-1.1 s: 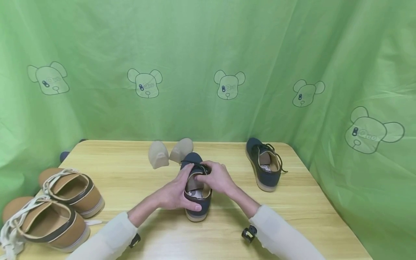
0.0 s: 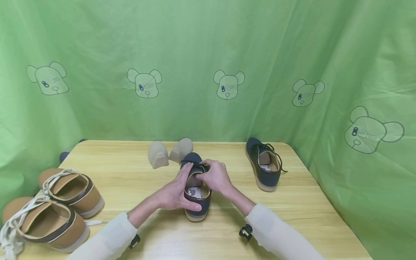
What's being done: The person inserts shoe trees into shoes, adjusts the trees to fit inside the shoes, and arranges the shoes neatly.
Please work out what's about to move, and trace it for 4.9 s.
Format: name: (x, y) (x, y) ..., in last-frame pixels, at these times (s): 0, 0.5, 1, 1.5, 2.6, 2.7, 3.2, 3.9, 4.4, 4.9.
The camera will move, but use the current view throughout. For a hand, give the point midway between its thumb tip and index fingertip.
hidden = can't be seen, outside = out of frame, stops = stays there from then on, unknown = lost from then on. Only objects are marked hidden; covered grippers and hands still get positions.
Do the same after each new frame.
right hand: (208, 169) (208, 169) (207, 169) (207, 169) (212, 169) (213, 170) (214, 173) (214, 176) stops

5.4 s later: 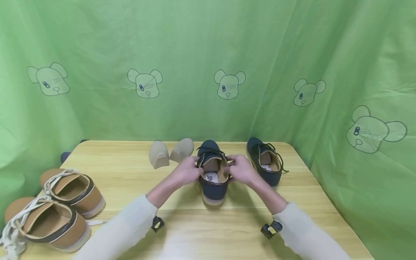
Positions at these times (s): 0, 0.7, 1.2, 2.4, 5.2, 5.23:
navy lace-up shoe: (213, 174) (240, 160) (244, 161) (244, 165) stops
beige shoe tree: (211, 166) (237, 153) (242, 154) stops
left hand: (213, 162) (236, 150) (241, 154) (243, 155) unknown
right hand: (235, 163) (262, 150) (267, 150) (267, 156) (115, 174) (113, 175)

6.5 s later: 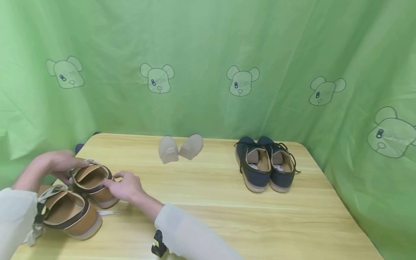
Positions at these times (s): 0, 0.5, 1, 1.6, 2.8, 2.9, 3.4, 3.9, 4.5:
tan shoe with white laces: (93, 182) (111, 179) (122, 179) (121, 180) (133, 166) (138, 162) (166, 150) (192, 157) (207, 177)
left hand: (97, 169) (114, 167) (127, 166) (121, 181) (134, 166) (140, 160) (167, 143) (193, 151) (207, 168)
right hand: (120, 179) (134, 178) (143, 179) (142, 171) (157, 162) (162, 159) (189, 148) (212, 153) (229, 172)

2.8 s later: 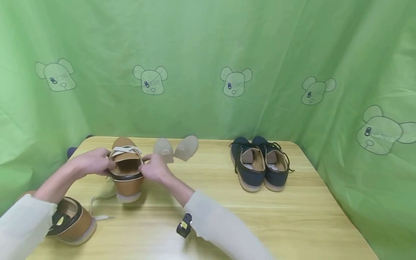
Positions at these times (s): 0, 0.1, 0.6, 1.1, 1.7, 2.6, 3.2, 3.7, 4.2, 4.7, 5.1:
tan shoe with white laces: (127, 168) (133, 165) (161, 152) (186, 158) (202, 178) (201, 189) stops
left hand: (128, 169) (134, 163) (161, 145) (188, 153) (202, 169) (202, 179) stops
right hand: (152, 164) (157, 161) (184, 149) (206, 154) (223, 172) (222, 181) (222, 181) (220, 183) (220, 181) (216, 168) (211, 181)

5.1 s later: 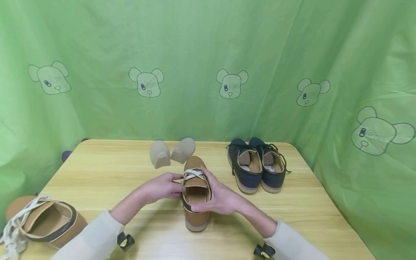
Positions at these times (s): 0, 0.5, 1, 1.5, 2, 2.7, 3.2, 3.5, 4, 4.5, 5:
left hand: (197, 182) (197, 182) (196, 182) (196, 182) (189, 174) (186, 143) (191, 142) (191, 146) (192, 150) stops
right hand: (208, 183) (204, 191) stops

